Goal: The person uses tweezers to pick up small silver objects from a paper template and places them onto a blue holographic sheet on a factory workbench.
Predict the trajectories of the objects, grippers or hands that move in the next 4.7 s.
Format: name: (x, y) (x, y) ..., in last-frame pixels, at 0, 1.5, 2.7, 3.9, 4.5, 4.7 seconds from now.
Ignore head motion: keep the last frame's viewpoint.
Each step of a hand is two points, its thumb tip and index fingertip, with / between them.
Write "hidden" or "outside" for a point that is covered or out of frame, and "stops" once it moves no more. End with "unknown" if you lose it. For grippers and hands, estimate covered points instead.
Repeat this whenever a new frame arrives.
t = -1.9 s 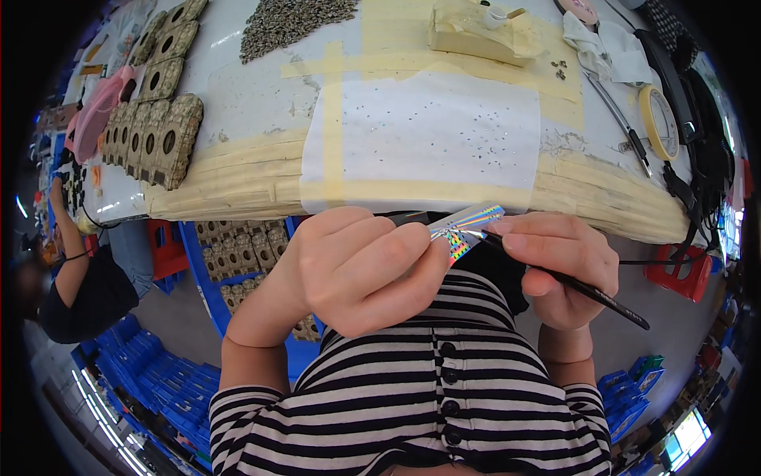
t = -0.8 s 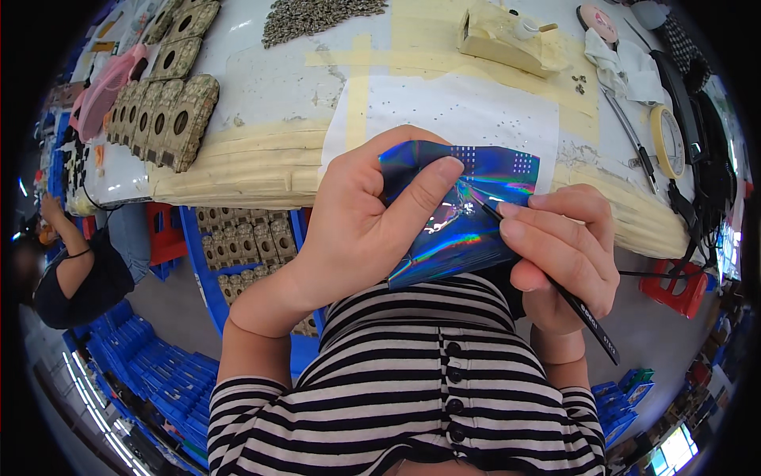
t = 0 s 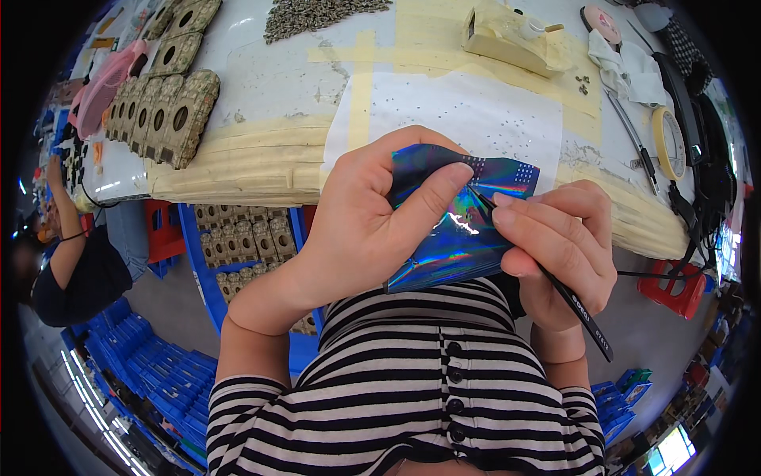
blue holographic sheet: (458, 223) (488, 232) (494, 238) (461, 223) (485, 232) (492, 231)
black tweezers: (545, 271) (570, 275) (576, 286) (539, 280) (613, 264) (584, 283)
left hand: (465, 178)/(467, 174) (448, 255)/(466, 249) (448, 263)/(467, 262) (459, 177)/(455, 176) (457, 235)/(464, 214) (447, 255)/(467, 244)
right hand: (480, 268)/(495, 217) (517, 282)/(517, 238) (535, 319)/(523, 252) (480, 288)/(495, 222) (589, 299)/(568, 228) (545, 309)/(537, 240)

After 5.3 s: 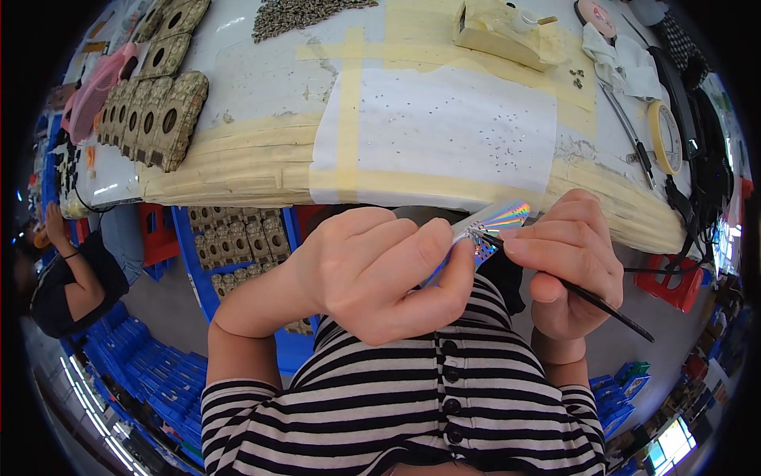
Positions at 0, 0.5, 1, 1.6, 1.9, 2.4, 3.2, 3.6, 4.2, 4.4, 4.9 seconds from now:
blue holographic sheet: (487, 228) (490, 229) (461, 245) (412, 235) (435, 242) (494, 267) (514, 249) (512, 247) (472, 227) (466, 207) (458, 174)
black tweezers: (568, 286) (568, 256) (611, 193) (604, 186) (610, 170) (604, 136) (615, 146) (650, 200) (582, 221) (571, 219) (546, 242)
left hand: (450, 262)/(461, 254) (443, 256)/(463, 257) (421, 259)/(440, 244) (398, 215)/(400, 209) (425, 226)/(432, 221) (484, 256)/(467, 252) (489, 234)/(490, 230) (479, 253)/(482, 243) (480, 195)/(469, 176) (476, 177)/(473, 160) (455, 144)/(455, 127)
right hand: (508, 302)/(509, 245) (535, 267)/(518, 232) (589, 173)/(567, 166) (572, 155)/(567, 146) (580, 144)/(569, 136) (579, 118)/(557, 132) (589, 128)/(572, 132) (661, 201)/(619, 159) (534, 207)/(575, 188) (520, 191)/(560, 186) (485, 225)/(532, 175)

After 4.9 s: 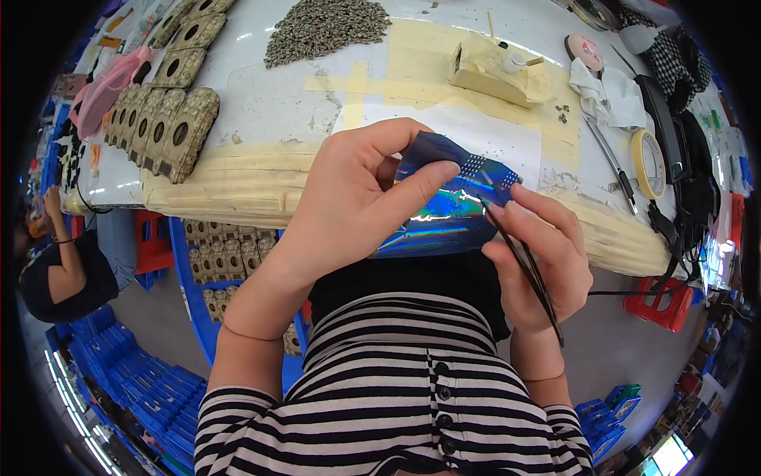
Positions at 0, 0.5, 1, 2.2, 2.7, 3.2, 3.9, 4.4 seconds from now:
blue holographic sheet: (447, 205) (437, 206) (436, 208) (464, 243) (463, 243) (464, 276) (455, 282) (459, 261)
black tweezers: (527, 267) (522, 258) (517, 260) (534, 307) (533, 304) (559, 248) (551, 253) (595, 257)
left hand: (446, 177)/(447, 161) (441, 176)/(446, 158) (441, 179)/(444, 161) (427, 268)/(438, 265) (422, 266)/(435, 266) (418, 298)/(443, 290) (438, 271)/(426, 261) (431, 253)/(440, 247)
right hand: (470, 252)/(514, 206) (465, 237)/(481, 211) (460, 236)/(475, 209) (469, 309)/(480, 265) (471, 305)/(477, 265) (520, 228)/(518, 220) (500, 233)/(513, 216) (571, 249)/(567, 219)

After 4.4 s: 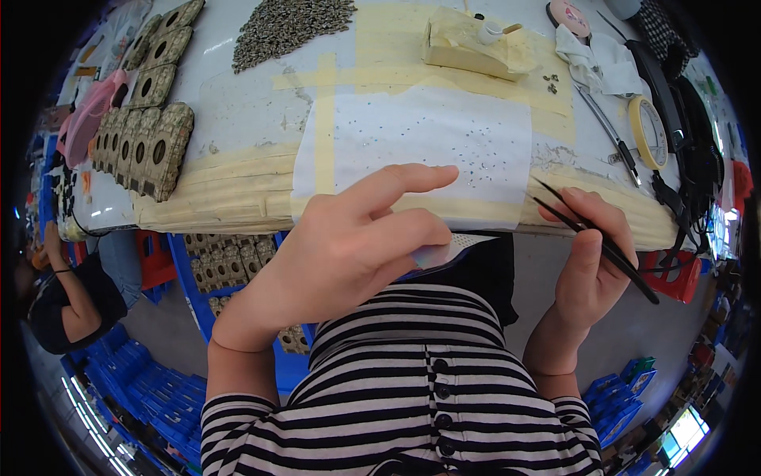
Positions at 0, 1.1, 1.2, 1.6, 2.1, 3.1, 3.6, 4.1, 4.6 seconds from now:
blue holographic sheet: (452, 251) (431, 224) (432, 221) (425, 231) (422, 237) (456, 232) stops
black tweezers: (599, 238) (549, 280) (538, 298) (514, 283) (512, 284) (535, 298) (529, 302) (522, 306) (520, 305)
left hand: (422, 245)/(430, 238) (425, 186)/(435, 161) (425, 186)/(435, 166) (423, 189)/(434, 163) (423, 195)/(431, 168) (410, 264)/(431, 239) stops
right hand: (573, 231)/(566, 198) (501, 286)/(553, 209) (469, 289)/(489, 238) (451, 266)/(457, 229) (447, 262)/(453, 226) (462, 290)/(498, 263) (459, 286)/(490, 266) stops

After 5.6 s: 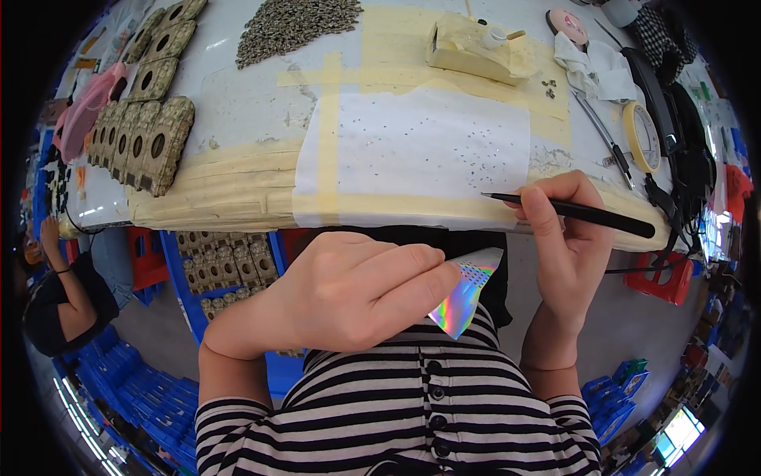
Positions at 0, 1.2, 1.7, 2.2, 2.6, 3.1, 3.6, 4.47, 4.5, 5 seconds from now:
blue holographic sheet: (464, 289) (448, 242) (440, 247) (439, 244) (441, 240) (427, 246) (425, 246) (428, 257) (427, 257) (434, 241)
black tweezers: (571, 209) (555, 299) (534, 289) (547, 289) (542, 286) (558, 270) (553, 271) (587, 185) (587, 185) hidden
left hand: (422, 295)/(433, 268) (442, 202)/(448, 176) (437, 202)/(447, 172) (435, 202)/(445, 172) (437, 195)/(447, 166) (442, 202)/(452, 183) (441, 201)/(450, 183) (431, 221)/(437, 202) (430, 220)/(438, 201) (439, 201)/(448, 184)
right hand: (522, 192)/(529, 200) (486, 298)/(523, 260) (459, 270)/(483, 250) (472, 274)/(500, 246) (468, 270)/(497, 245) (479, 259)/(512, 240) (470, 261)/(501, 237) (536, 171)/(537, 173) (540, 172)/(541, 173) (690, 363)/(648, 328)

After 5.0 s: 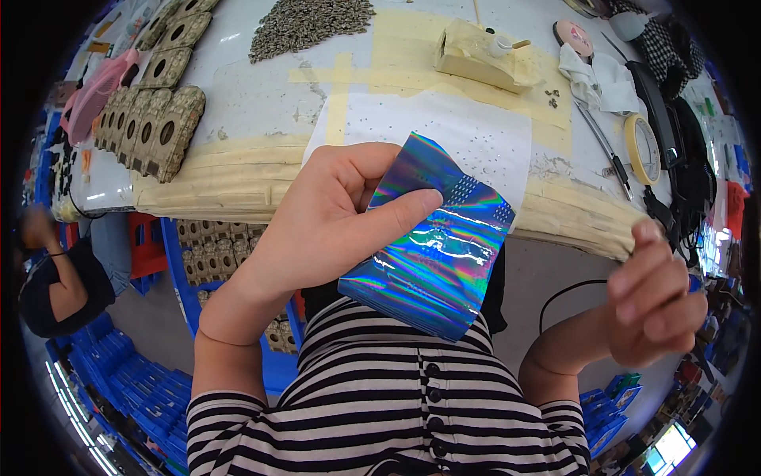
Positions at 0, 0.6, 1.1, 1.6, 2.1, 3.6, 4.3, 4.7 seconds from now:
blue holographic sheet: (430, 240) (447, 242) (443, 240) (422, 238) (432, 231) (452, 224) (465, 237) (465, 231)
black tweezers: hidden hidden hidden hidden (623, 310) hidden (584, 276) (547, 288)
left hand: (437, 202)/(447, 187) (446, 195)/(457, 179) (447, 199)/(462, 181) (434, 196)/(452, 179) (439, 198)/(459, 175) (450, 197)/(459, 163) (433, 233)/(457, 213) (420, 256)/(445, 231)
right hand: (681, 368)/(639, 333) outside/(581, 466) outside/(568, 471) outside (686, 356)/(568, 304) unknown

